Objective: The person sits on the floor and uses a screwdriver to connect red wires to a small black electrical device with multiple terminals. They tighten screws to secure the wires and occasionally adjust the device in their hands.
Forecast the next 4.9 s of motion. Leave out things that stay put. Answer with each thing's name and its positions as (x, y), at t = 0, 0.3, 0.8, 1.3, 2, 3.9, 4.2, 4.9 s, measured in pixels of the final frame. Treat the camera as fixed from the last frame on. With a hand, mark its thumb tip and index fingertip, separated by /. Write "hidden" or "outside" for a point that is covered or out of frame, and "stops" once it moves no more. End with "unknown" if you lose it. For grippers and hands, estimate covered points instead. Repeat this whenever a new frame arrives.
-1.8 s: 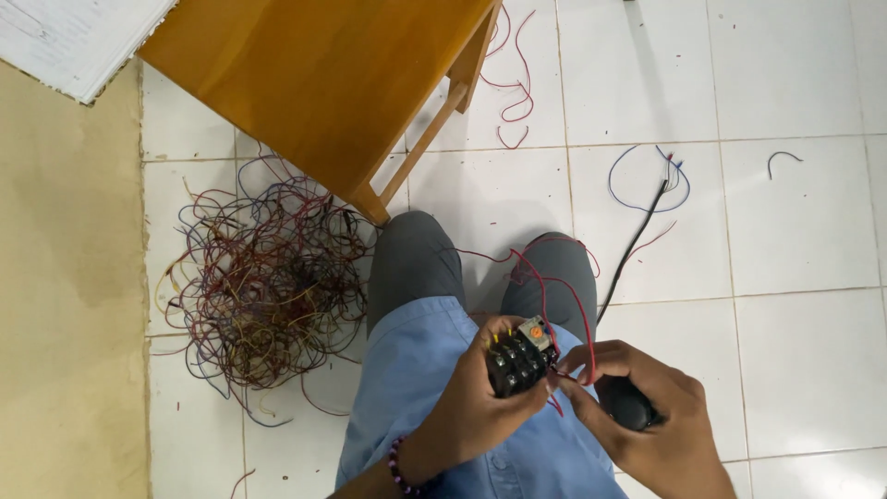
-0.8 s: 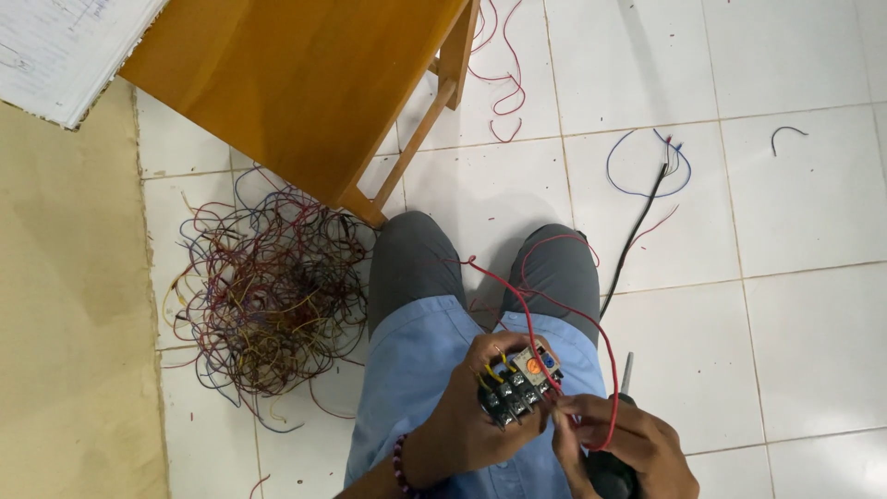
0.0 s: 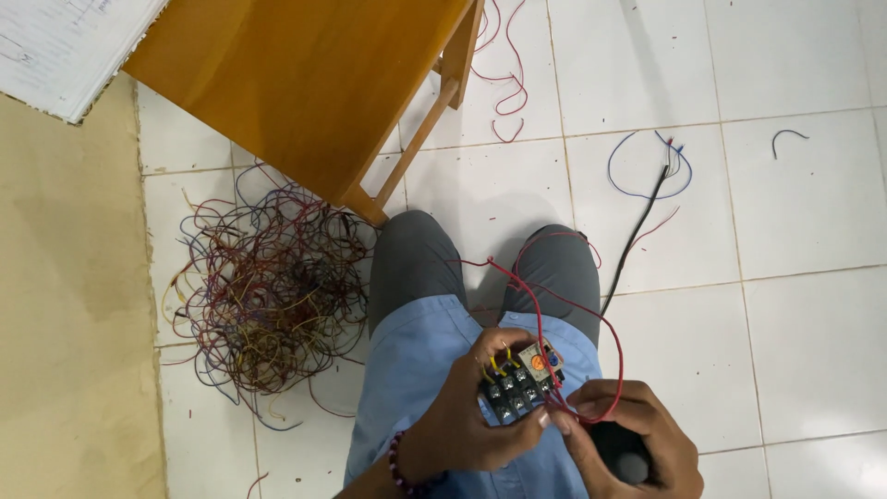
black electrical relay with terminals: (520, 383) (520, 382) (519, 391) (511, 396) (508, 380) (512, 358) (509, 355) (509, 351)
green-handled screwdriver: (619, 449) (623, 446) (626, 440) (627, 437) (623, 467) hidden (685, 382) (665, 393)
red wire leads: (607, 327) (608, 325) (588, 337) (546, 347) (541, 359) (533, 331) (529, 326) (524, 319)
left hand: (547, 414)/(539, 344) (545, 416)/(541, 345) (556, 422)/(541, 351) (550, 421)/(533, 355) (550, 422)/(509, 335) (537, 385)/(551, 390) (534, 387)/(546, 387) (530, 386)/(546, 381)
right hand: (545, 417)/(576, 413) (546, 413)/(574, 408) (564, 403)/(570, 404) (562, 407)/(584, 371) (559, 415)/(568, 409) unknown

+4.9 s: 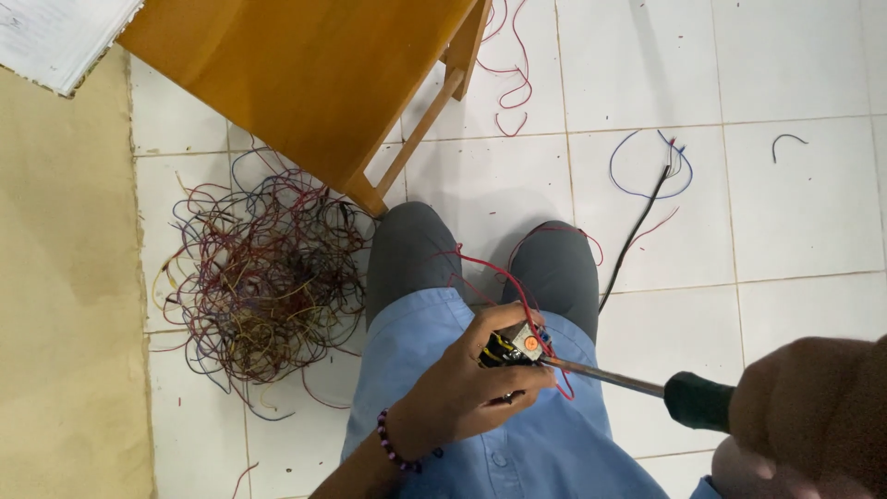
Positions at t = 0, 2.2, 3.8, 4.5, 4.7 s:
black electrical relay with terminals: (514, 349) (501, 329) (512, 319) (511, 322) (509, 315)
green-handled screwdriver: (686, 398) (676, 378) hidden (676, 380) (684, 369)
red wire leads: (531, 317) (519, 300) (530, 287) (531, 289) (527, 282)
left hand: (534, 385)/(553, 381) (522, 352)/(537, 346) (535, 345)/(549, 340) (537, 344)/(548, 343) (528, 338)/(544, 338)
right hand: (799, 482)/outside (759, 394)/(727, 349) unknown

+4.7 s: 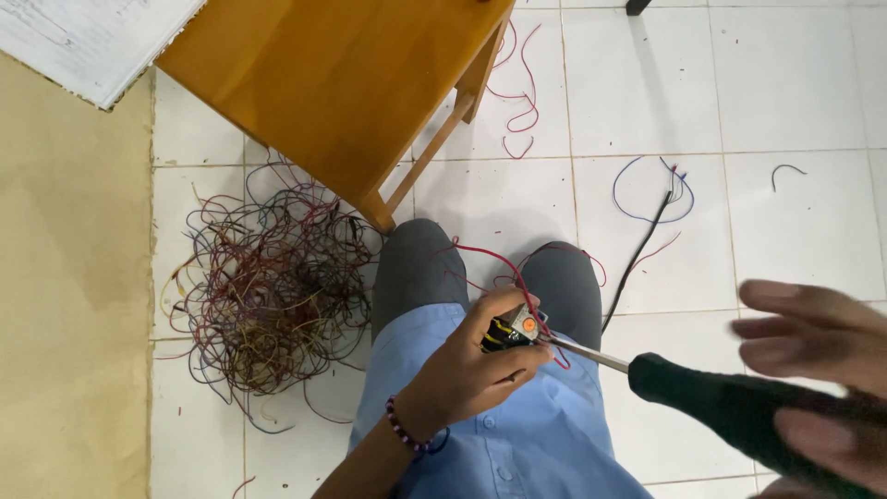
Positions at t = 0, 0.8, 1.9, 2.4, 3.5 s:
black electrical relay with terminals: (513, 331) (514, 332) (517, 349) (515, 332) (552, 363)
green-handled screwdriver: (682, 390) (660, 387) (675, 344) (695, 328) (742, 427)
red wire leads: (531, 301) (532, 303) (535, 295) (537, 283) (582, 294)
left hand: (531, 355)/(547, 356) (532, 358)/(547, 358) (544, 362)/(538, 305) (542, 347)/(538, 297) (571, 368)/(583, 325)
right hand: outside/(754, 394) (701, 481)/(737, 422) (704, 379)/(744, 301) (717, 354)/(782, 298) outside

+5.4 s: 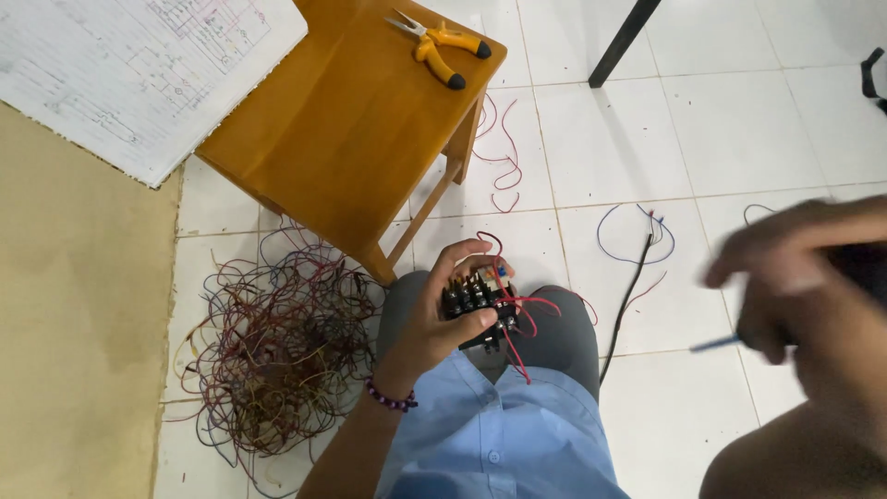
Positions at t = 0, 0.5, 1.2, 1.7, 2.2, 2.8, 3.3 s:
black electrical relay with terminals: (478, 301) (483, 287) (514, 300) (497, 261) (538, 259) (558, 276) (526, 287)
green-handled screwdriver: (783, 322) (627, 303) (617, 295) (648, 373) (636, 300) (639, 327) (695, 335)
red wire leads: (524, 305) (540, 305) (553, 259) (545, 338) (570, 287) (580, 267) (585, 267)
left hand: (492, 312)/(489, 249) (498, 307)/(498, 240) (501, 311)/(495, 271) (494, 278)/(486, 255) (521, 293)/(505, 249) (554, 352)/(551, 264) (546, 338)/(555, 294)
right hand: (752, 273)/(745, 283) (571, 313)/(568, 321) (581, 251)/(572, 253) (587, 381)/(599, 370) (585, 299)/(571, 248) (616, 291)/(602, 257) (618, 309)/(588, 259)

